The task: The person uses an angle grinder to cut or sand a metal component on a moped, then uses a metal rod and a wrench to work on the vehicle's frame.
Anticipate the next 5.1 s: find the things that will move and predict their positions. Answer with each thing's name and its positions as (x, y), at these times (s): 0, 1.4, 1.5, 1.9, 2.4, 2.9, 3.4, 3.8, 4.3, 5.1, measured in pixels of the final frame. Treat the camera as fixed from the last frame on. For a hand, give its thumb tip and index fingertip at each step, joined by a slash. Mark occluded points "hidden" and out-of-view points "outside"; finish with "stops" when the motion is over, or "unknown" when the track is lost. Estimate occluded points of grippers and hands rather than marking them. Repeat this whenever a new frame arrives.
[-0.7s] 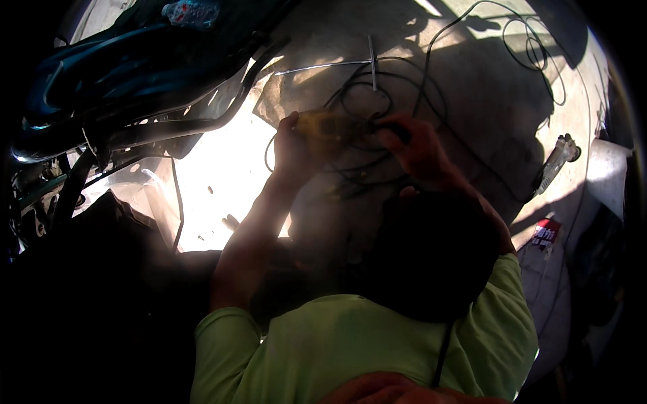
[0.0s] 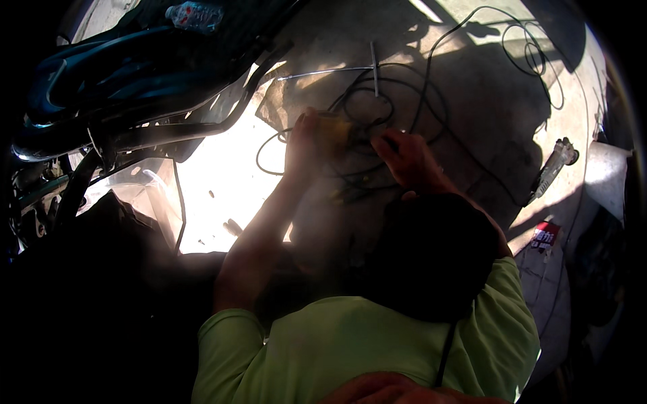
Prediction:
black angle grinder: (551, 170) (551, 170) (551, 170) (551, 170) (551, 170) (555, 167) (546, 145) (411, 89) (106, 285) (134, 252)
yellow extension cord socket: (332, 132) (358, 127) (349, 123) (330, 106) stops
left hand: (306, 113)/(327, 117) (346, 123)/(331, 117) (335, 119)/(323, 109) (195, 188)/(189, 164) (114, 252)/(114, 250) (113, 252)/(116, 249) (105, 253)/(108, 248) (87, 292)/(84, 274) (190, 276)/(195, 260) (187, 203)/(214, 200)
right hand: (376, 142)/(379, 146) (449, 130)/(453, 121) (493, 134)/(502, 129) (517, 165)/(527, 173) (535, 174)/(546, 184) (536, 170)/(545, 173) (539, 169)/(534, 157) (501, 150)/(505, 135) (320, 247)/(308, 197) (217, 298)/(230, 256)

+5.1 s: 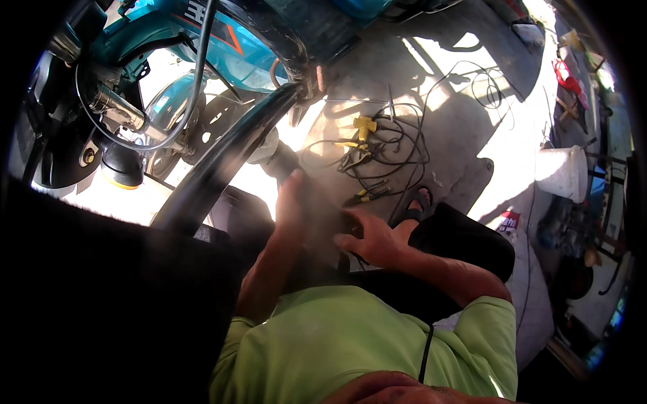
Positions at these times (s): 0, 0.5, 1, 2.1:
black angle grinder: (301, 187) (302, 200) (299, 206) (298, 218)
left hand: (295, 174)/(311, 176) (283, 172)/(305, 174) (280, 167)/(305, 169) (270, 173)/(301, 167)
right hand: (340, 244)/(338, 214) (338, 255)/(325, 234) (333, 254)/(318, 237) (331, 279)/(313, 251)

